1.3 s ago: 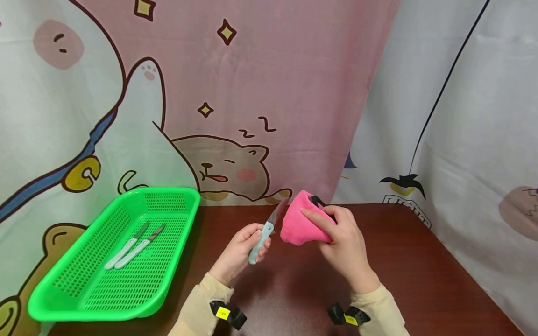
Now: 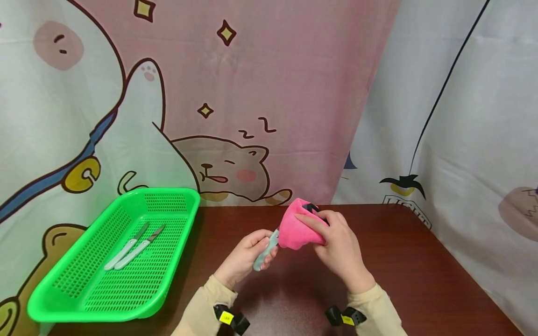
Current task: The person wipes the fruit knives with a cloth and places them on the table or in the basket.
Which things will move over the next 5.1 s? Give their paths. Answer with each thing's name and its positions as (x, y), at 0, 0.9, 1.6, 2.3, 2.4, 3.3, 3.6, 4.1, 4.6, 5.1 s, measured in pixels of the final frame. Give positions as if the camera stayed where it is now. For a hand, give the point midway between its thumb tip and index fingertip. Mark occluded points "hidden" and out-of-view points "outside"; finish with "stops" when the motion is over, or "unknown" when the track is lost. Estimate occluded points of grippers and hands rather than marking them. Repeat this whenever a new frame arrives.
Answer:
fruit knife with pale blue handle: (273, 240) (269, 230) (260, 220) (265, 225) (267, 225) (272, 228) (270, 228) (262, 224) (264, 231) (265, 237)
pink cloth: (299, 226) (314, 216) (314, 217) (291, 228) (286, 231) (301, 223) (311, 217) (303, 219) (286, 231) (288, 230)
left hand: (282, 243) (274, 238) (263, 228) (267, 227) (270, 230) (274, 233) (271, 231) (264, 229) (273, 235) (275, 236)
right hand: (311, 229) (329, 220) (328, 220) (303, 229) (298, 233) (312, 227) (323, 221) (316, 222) (297, 232) (297, 231)

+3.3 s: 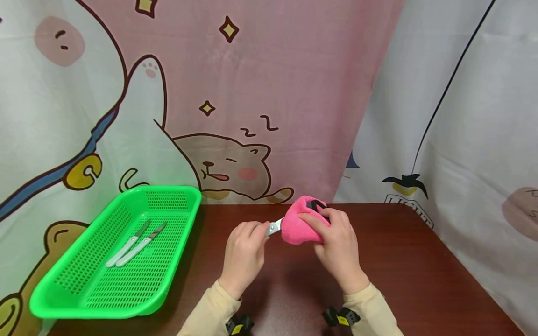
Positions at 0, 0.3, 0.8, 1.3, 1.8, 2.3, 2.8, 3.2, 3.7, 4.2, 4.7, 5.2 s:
fruit knife with pale blue handle: (274, 227) (271, 227) (264, 223) (265, 229) (267, 236) (274, 230) (275, 229) (274, 229) (271, 227) (259, 221) (266, 228) hidden
pink cloth: (303, 222) (313, 216) (305, 218) (288, 230) (290, 229) (305, 219) (308, 217) (312, 216) (324, 211) (320, 210) (292, 228) (286, 232)
left hand: (276, 231) (272, 230) (265, 228) (274, 233) (276, 235) (276, 234) (276, 234) (275, 234) (273, 231) (262, 225) (271, 232) (272, 235)
right hand: (314, 226) (325, 220) (318, 222) (299, 231) (298, 230) (316, 223) (322, 221) (326, 219) (337, 214) (333, 214) (304, 229) (295, 234)

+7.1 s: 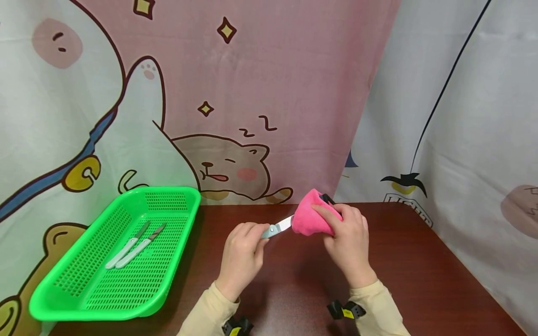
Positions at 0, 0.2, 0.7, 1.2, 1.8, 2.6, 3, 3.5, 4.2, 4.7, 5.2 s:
fruit knife with pale blue handle: (275, 229) (274, 229) (267, 224) (264, 223) (267, 223) (213, 201) (171, 198) (157, 215) (161, 236) (161, 240) (157, 245)
left hand: (275, 234) (274, 233) (268, 229) (267, 227) (268, 228) (214, 207) (174, 204) (159, 221) (162, 239) (166, 238) (166, 230)

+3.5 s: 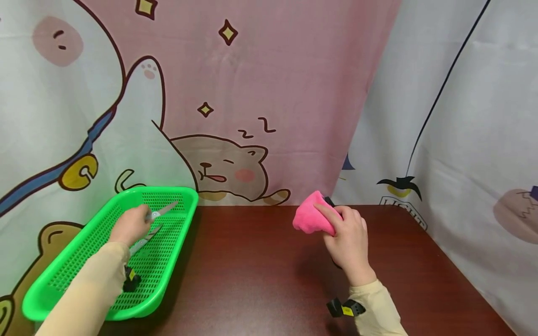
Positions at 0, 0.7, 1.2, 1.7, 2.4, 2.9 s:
fruit knife with pale blue handle: (155, 215) (158, 236) (158, 240) (154, 245) (154, 245) hidden
pink cloth: (315, 215) (313, 216) (312, 216) (307, 221) (289, 234) (272, 249)
left hand: (156, 221) (159, 239) (163, 238) (163, 230) (174, 204) (212, 213)

